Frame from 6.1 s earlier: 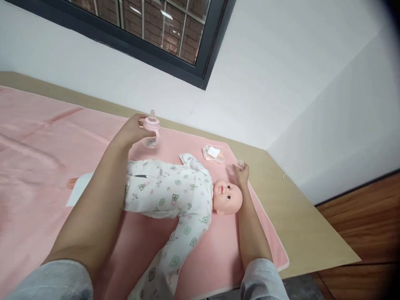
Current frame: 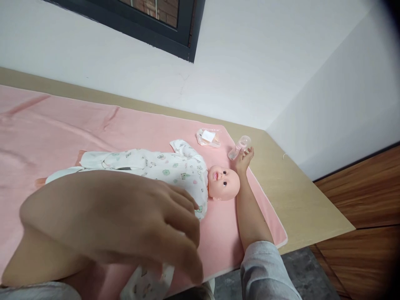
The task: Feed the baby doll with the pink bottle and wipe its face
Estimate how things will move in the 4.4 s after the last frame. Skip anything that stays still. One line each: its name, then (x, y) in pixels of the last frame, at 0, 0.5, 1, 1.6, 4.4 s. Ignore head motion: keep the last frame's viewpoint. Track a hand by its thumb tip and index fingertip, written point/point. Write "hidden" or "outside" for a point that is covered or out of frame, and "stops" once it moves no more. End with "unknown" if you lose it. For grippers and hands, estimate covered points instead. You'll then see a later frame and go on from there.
pink baby bottle: (239, 151) (239, 151) (238, 149) (218, 137) hidden
clear bottle cap: (245, 142) (244, 142) (245, 139) (229, 118) (233, 157)
left hand: (182, 279)/outside (169, 200)/(202, 208) unknown
right hand: (243, 149)/(251, 147) (237, 147)/(249, 143) (235, 148)/(250, 142) (215, 141)/(230, 115) (226, 156)/(239, 153)

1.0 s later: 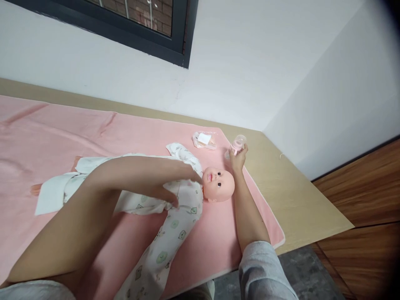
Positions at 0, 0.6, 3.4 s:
pink baby bottle: (234, 150) (209, 139) hidden
clear bottle cap: (240, 141) (218, 120) (229, 158)
right hand: (230, 149)/(245, 143) (205, 143)/(221, 118) (223, 158)/(236, 154)

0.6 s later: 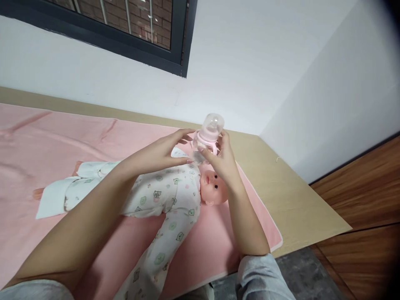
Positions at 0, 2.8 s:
clear bottle cap: (213, 126) (227, 162)
right hand: (201, 147)/(216, 124) (221, 161)/(233, 158)

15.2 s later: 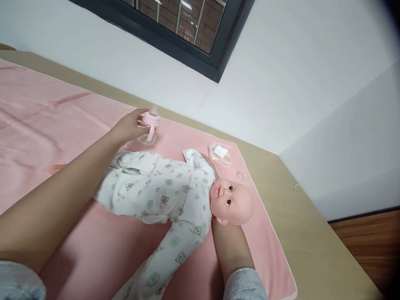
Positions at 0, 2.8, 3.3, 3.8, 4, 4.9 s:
pink baby bottle: (150, 127) (137, 131) stops
baby doll in printed white pajamas: (161, 188) hidden (180, 204) (173, 196) stops
left hand: (156, 128)/(149, 111) (244, 186)/(237, 193) (240, 192)/(234, 197) (232, 172)/(227, 175) (218, 162)/(211, 164) (195, 157)/(194, 156)

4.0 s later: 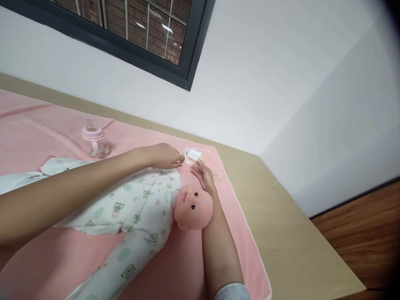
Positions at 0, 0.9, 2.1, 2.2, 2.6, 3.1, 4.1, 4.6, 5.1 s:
white wipe: (194, 154) (194, 154) (180, 174) (180, 175) (180, 172) (180, 171) (176, 170) (182, 202) (184, 204)
left hand: (181, 164)/(176, 168) (148, 160)/(152, 160) (166, 177)/(171, 169) (164, 179)/(166, 176) (163, 183)/(165, 180) (164, 184)/(167, 178) (170, 170)/(173, 167) (172, 199)/(161, 200) (174, 198)/(168, 205)
right hand: (200, 164)/(198, 163) (198, 164)/(196, 160) (174, 171)/(172, 164) (174, 170)/(172, 161) (174, 166)/(174, 151) (176, 160)/(177, 148) (171, 166)/(187, 135) (192, 171)/(193, 162) (193, 171)/(191, 167)

